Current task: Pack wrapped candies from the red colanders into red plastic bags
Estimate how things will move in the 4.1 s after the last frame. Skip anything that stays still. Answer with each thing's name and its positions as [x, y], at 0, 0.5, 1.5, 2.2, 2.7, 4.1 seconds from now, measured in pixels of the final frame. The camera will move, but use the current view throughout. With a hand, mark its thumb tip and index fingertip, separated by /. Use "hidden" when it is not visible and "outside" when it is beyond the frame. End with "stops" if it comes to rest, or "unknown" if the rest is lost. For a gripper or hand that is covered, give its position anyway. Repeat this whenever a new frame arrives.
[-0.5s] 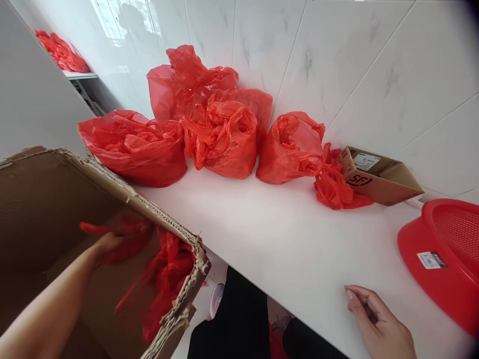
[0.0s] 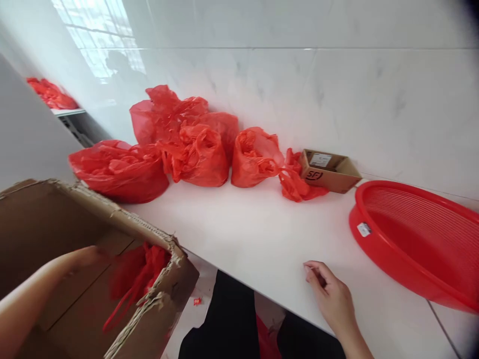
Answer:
red plastic bag with loop handles: [297, 185] [297, 185] [319, 230] [303, 249] [308, 259] [304, 239]
right hand: [307, 269]/[305, 270] [317, 268]/[305, 274] [350, 290]/[338, 277] [364, 282]/[354, 276] [401, 309]/[378, 298] outside

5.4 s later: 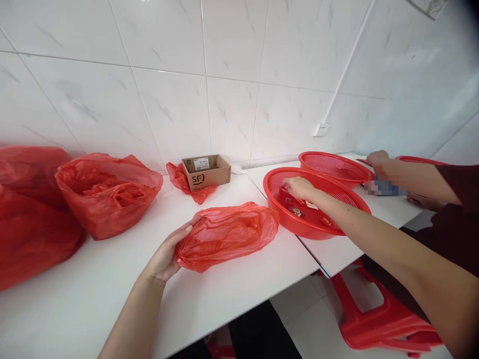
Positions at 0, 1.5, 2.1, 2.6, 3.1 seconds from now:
dark red wrapped candy: [294, 210] [294, 212] [262, 179] [211, 252] [211, 252]
left hand: [193, 227]/[202, 217] [193, 231]/[189, 228] [190, 222]/[200, 223] [189, 224]/[197, 215] [189, 224]/[194, 215]
right hand: [287, 190]/[282, 189] [276, 201]/[274, 191] [266, 182]/[266, 178] [272, 185]/[271, 179] [293, 212]/[295, 210]

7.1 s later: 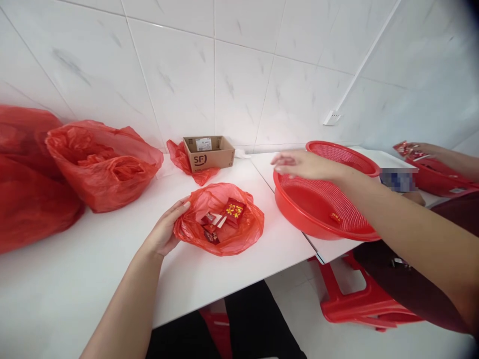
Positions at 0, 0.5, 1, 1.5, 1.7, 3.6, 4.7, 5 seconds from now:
red plastic bag with loop handles: [219, 220] [217, 220] [216, 223] [222, 233] [221, 237] [229, 200] [227, 189] [223, 201]
small red and gold wrapped candy: [335, 216] [325, 213] [206, 244] [206, 244] [206, 244] hidden hidden hidden
left hand: [192, 204]/[199, 197] [191, 203]/[196, 194] [192, 204]/[197, 197] [182, 237]/[181, 233] [177, 246]/[170, 250] unknown
right hand: [276, 173]/[272, 169] [323, 222]/[323, 214] [243, 202]/[235, 201] [265, 238]/[262, 239] [262, 243]/[260, 243] [293, 126]/[287, 141] [235, 110]/[243, 114] [234, 140]/[223, 130]

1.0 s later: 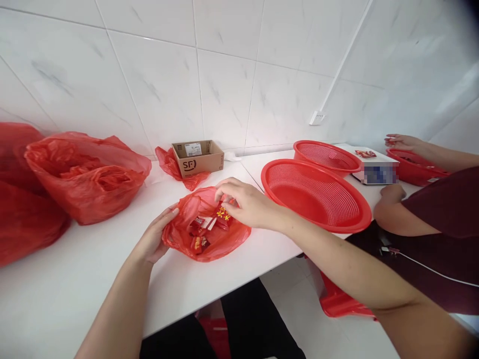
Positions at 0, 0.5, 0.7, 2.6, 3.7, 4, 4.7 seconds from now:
red plastic bag with loop handles: [206, 226] [211, 237] [210, 240] [205, 203] [204, 193] [203, 205] [193, 196]
left hand: [180, 209]/[186, 202] [170, 242]/[170, 239] [165, 252]/[158, 257] unknown
right hand: [228, 204]/[220, 204] [254, 239]/[252, 240] [251, 244]/[250, 244] [266, 131]/[263, 144] [209, 118]/[217, 122] [213, 145]/[202, 136] [198, 151]/[202, 157]

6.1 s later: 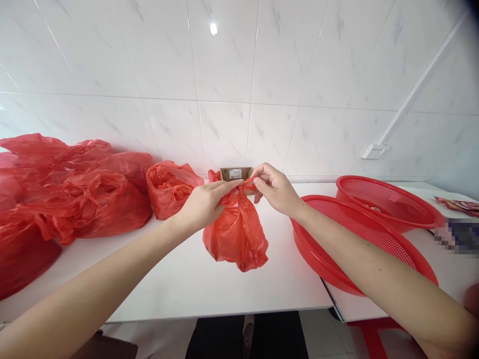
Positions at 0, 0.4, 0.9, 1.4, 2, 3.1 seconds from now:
red plastic bag with loop handles: [236, 229] [237, 193] [244, 220] [228, 250] [225, 246] [226, 258]
left hand: [230, 194]/[243, 182] [202, 191]/[205, 200] [229, 193]/[239, 190] [224, 249]/[230, 237] [216, 249]/[221, 234] [222, 252]/[233, 246]
right hand: [252, 182]/[252, 183] [281, 174]/[279, 176] [249, 174]/[249, 173] [239, 235]/[239, 238] [237, 221]/[235, 214] [213, 228]/[221, 226]

